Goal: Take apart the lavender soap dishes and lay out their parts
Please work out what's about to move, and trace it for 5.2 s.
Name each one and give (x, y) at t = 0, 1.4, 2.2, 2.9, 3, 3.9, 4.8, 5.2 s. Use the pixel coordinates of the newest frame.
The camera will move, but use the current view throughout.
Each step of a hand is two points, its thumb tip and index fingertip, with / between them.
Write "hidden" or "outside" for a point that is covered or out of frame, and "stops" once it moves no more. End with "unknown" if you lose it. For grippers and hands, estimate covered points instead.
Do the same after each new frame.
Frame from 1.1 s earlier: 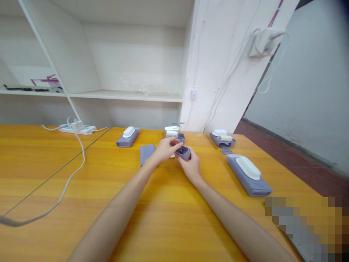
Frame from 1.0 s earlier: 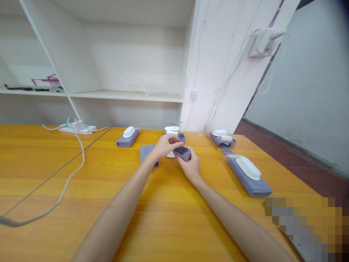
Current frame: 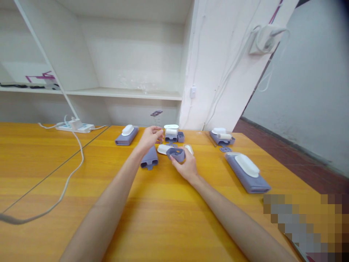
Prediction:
lavender oval end cap: (176, 154) (170, 163) stops
lavender slotted plate: (156, 114) (184, 145) (185, 149) (186, 152) (185, 154) (184, 148) hidden hidden
metal wire spring: (159, 129) (171, 144) (172, 152) (180, 150) (179, 150) (173, 143) (164, 143) (165, 145)
left hand: (166, 130)/(162, 130) (168, 138)/(165, 143) (173, 149)/(171, 143) (181, 158)/(184, 150) (182, 159)/(186, 150) (173, 133)/(171, 135) (161, 133)/(159, 135) (164, 134)/(158, 133)
right hand: (172, 157)/(177, 151) (181, 151)/(185, 142) (180, 152)/(179, 145) (179, 153)/(177, 148) (179, 154)/(178, 148) (181, 151)/(184, 142) (178, 154)/(181, 142) (178, 154)/(178, 146)

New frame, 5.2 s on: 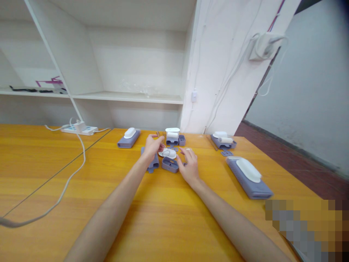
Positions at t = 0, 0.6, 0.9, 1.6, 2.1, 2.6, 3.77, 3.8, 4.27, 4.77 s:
lavender hollow dish body: (153, 162) (153, 162) (153, 162) (153, 162) (153, 162) (153, 162) (118, 169) (114, 169) (100, 174) (105, 176)
metal wire spring: (166, 148) (169, 150) (169, 151) (170, 151) (176, 153) (180, 153) hidden hidden hidden hidden
left hand: (165, 137)/(159, 135) (168, 139)/(162, 136) (167, 140)/(162, 136) (167, 142)/(160, 134) (176, 144)/(173, 139) (172, 146)/(170, 143) (129, 164)/(128, 151) (126, 164)/(125, 152) (113, 168)/(115, 154) (128, 161)/(123, 152)
right hand: (179, 157)/(179, 149) (180, 158)/(177, 160) (179, 157)/(177, 160) (177, 159)/(179, 156) (175, 160)/(178, 148) (180, 156)/(182, 147) (181, 157)/(180, 153) stops

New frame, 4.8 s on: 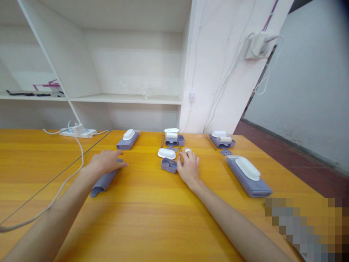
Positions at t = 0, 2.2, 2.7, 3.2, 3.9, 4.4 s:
white oval base: (167, 154) (114, 159) (113, 159) stops
white cylindrical roll: (188, 151) (189, 154) (187, 152) (168, 166) (108, 169) (100, 173)
left hand: (127, 163)/(122, 154) (121, 160)/(114, 151) (127, 157)/(120, 147) (167, 170)/(170, 161) (110, 170)/(115, 161) (101, 170)/(105, 163)
right hand: (180, 158)/(179, 155) (187, 156)/(190, 150) (189, 153)/(192, 146) (170, 171)/(170, 160) (177, 159)/(178, 152) (172, 162)/(175, 155)

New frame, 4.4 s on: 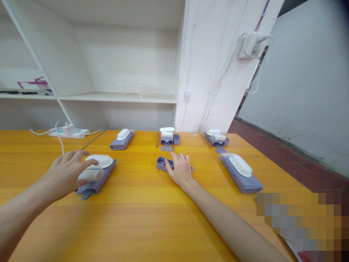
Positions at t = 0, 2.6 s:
lavender oval end cap: (164, 164) (68, 183)
left hand: (92, 172)/(96, 164) (80, 184)/(77, 172)
right hand: (166, 161)/(170, 154) (153, 187)/(152, 180)

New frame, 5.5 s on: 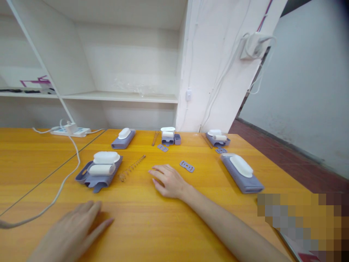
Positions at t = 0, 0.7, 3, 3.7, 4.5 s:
lavender slotted plate: (187, 166) (187, 166) (93, 198) stops
metal wire spring: (133, 168) (133, 159) (121, 170) stops
left hand: (113, 218)/(108, 212) (135, 168)/(138, 165) (96, 219)/(99, 199) (159, 192)/(156, 180) (161, 153)/(156, 152)
right hand: (156, 181)/(150, 173) (165, 169)/(160, 164) (191, 151)/(189, 146) stops

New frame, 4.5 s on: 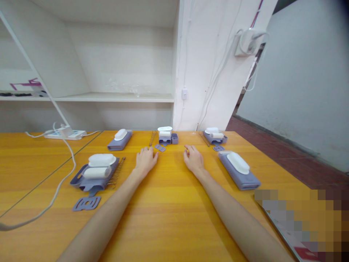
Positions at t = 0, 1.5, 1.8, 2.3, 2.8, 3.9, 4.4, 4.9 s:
assembled lavender soap dish with white base: (238, 170) (238, 170) (238, 170) (238, 170) hidden (186, 164) stops
left hand: (157, 153)/(152, 152) (153, 154)/(149, 154) (153, 154)/(149, 154) (153, 154)/(149, 154) (153, 154)/(149, 154) (164, 156)/(164, 153) (165, 155)/(167, 153) (165, 156)/(168, 152)
right hand: (186, 151)/(185, 147) (181, 156)/(183, 157) (180, 159)/(181, 159) (202, 159)/(202, 158) unknown

